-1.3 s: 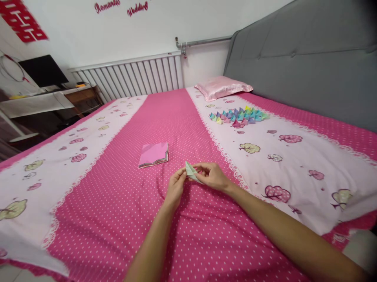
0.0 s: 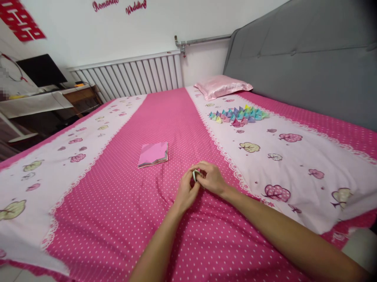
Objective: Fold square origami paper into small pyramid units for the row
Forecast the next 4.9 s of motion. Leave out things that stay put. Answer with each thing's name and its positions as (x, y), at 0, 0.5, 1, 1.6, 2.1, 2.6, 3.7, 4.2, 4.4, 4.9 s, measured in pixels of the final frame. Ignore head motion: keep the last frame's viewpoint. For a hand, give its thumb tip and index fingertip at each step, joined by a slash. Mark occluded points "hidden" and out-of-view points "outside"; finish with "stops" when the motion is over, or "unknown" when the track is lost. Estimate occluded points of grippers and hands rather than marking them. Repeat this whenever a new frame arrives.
left hand: (200, 181)/(202, 174) (195, 178)/(198, 178) (195, 177)/(199, 178) (194, 184)/(201, 170) (194, 183)/(201, 170) (195, 182)/(201, 171) (195, 182)/(201, 171) (194, 182)/(201, 171) (194, 182)/(200, 170) (190, 177)/(186, 171)
right hand: (198, 174)/(190, 171) (195, 175)/(189, 170) (198, 177)/(188, 168) (198, 178)/(189, 167) (198, 177)/(190, 167) (198, 177)/(190, 168) (197, 176)/(189, 169) (197, 176)/(189, 169) (197, 176)/(189, 169) (196, 174)/(194, 162)

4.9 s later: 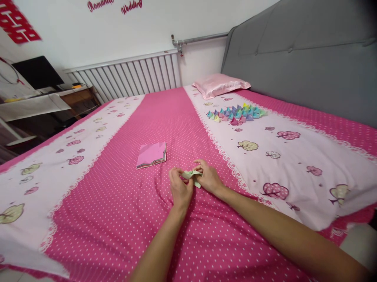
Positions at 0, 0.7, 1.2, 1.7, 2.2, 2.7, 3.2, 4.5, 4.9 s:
left hand: (189, 177)/(184, 171) (189, 176)/(187, 175) (189, 177)/(192, 171) (186, 178)/(190, 173) (189, 176)/(192, 172) (189, 176)/(191, 165) (188, 176)/(193, 169) (195, 181)/(195, 174) (196, 180)/(191, 171)
right hand: (194, 174)/(193, 162) (194, 173)/(195, 170) (195, 172)/(191, 171) (197, 176)/(193, 174) (196, 172)/(195, 173) (194, 171)/(189, 167) (198, 173)/(189, 170) (197, 177)/(192, 171) (195, 178)/(192, 169)

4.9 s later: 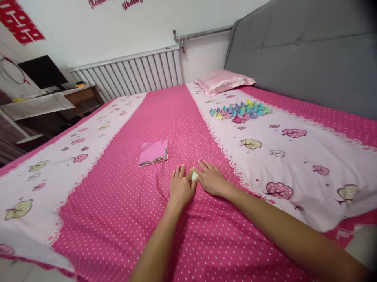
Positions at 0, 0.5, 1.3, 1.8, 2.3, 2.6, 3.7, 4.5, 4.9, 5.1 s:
light green origami paper: (194, 175) (195, 175) (195, 174) (195, 173) (195, 174) (195, 173) (195, 174) (193, 172) (191, 168) (191, 168)
left hand: (197, 179)/(192, 170) (197, 181)/(191, 176) (194, 182)/(197, 176) (192, 181)/(195, 174) (190, 175)/(193, 176) (188, 171)/(188, 176) (186, 176)/(189, 172) (186, 177)/(191, 170) (189, 171)/(191, 171) (190, 171)/(191, 173)
right hand: (197, 177)/(194, 167) (200, 178)/(201, 176) (204, 173)/(198, 169) (202, 174)/(198, 173) (200, 171)/(198, 173) (199, 169)/(200, 172) (202, 172)/(196, 170) (197, 170)/(190, 168) (193, 169)/(193, 173) (193, 170)/(194, 173)

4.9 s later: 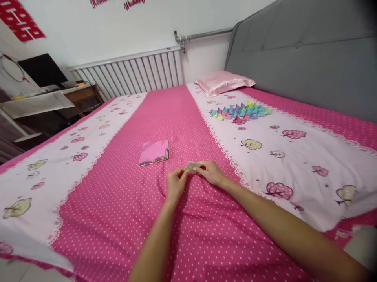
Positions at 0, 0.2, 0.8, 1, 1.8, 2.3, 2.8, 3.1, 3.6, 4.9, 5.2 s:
left hand: (190, 171)/(192, 171) (191, 170)/(192, 173) (192, 171)/(191, 172) (192, 172)/(191, 170) (189, 172)/(191, 170) (192, 171)/(187, 162) (190, 171)/(191, 169) (191, 172)/(192, 171) (190, 171)/(192, 169) (189, 169)/(190, 168) (191, 170)/(192, 166)
right hand: (194, 169)/(194, 172) (194, 169)/(195, 173) (193, 173)/(192, 170) (195, 171)/(191, 166) (200, 168)/(194, 168) (193, 172)/(193, 165) (193, 169)/(191, 170) (193, 169)/(193, 172) (194, 166)/(192, 169) (193, 168)/(190, 167) (193, 171)/(188, 167)

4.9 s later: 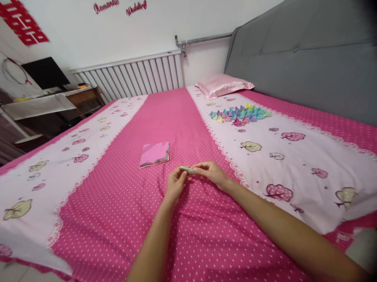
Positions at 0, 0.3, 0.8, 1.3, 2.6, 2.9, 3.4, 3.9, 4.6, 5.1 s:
light green origami paper: (187, 169) (192, 172) (195, 172) (190, 172) (194, 177) (194, 177) (196, 172) (192, 168) (192, 171) (191, 171)
left hand: (190, 171)/(191, 169) (191, 172)/(193, 168) (201, 178)/(201, 172) (193, 173)/(192, 166) (199, 178)/(198, 180) (201, 178)/(199, 179) (199, 176)/(199, 179) (195, 173)/(195, 177) (192, 174)/(191, 170) (191, 174)/(192, 172)

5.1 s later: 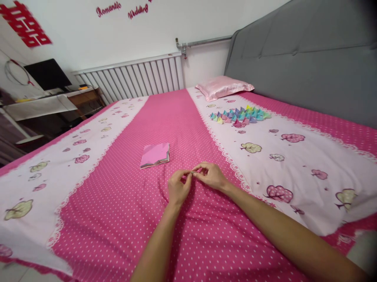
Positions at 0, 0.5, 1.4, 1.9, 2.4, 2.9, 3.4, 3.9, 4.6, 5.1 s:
left hand: (192, 175)/(193, 173) (193, 175)/(194, 173) (191, 175)/(192, 175) (187, 175)/(189, 175) (183, 176)/(187, 175) (190, 179)/(193, 176) (191, 175)/(191, 179) unknown
right hand: (195, 174)/(192, 172) (195, 172)/(193, 173) (197, 172)/(196, 173) (200, 170)/(197, 170) (202, 171)/(197, 173) (202, 172)/(198, 174) (200, 172)/(197, 173) (200, 174)/(197, 176) (198, 176)/(196, 178) (195, 174)/(192, 174)

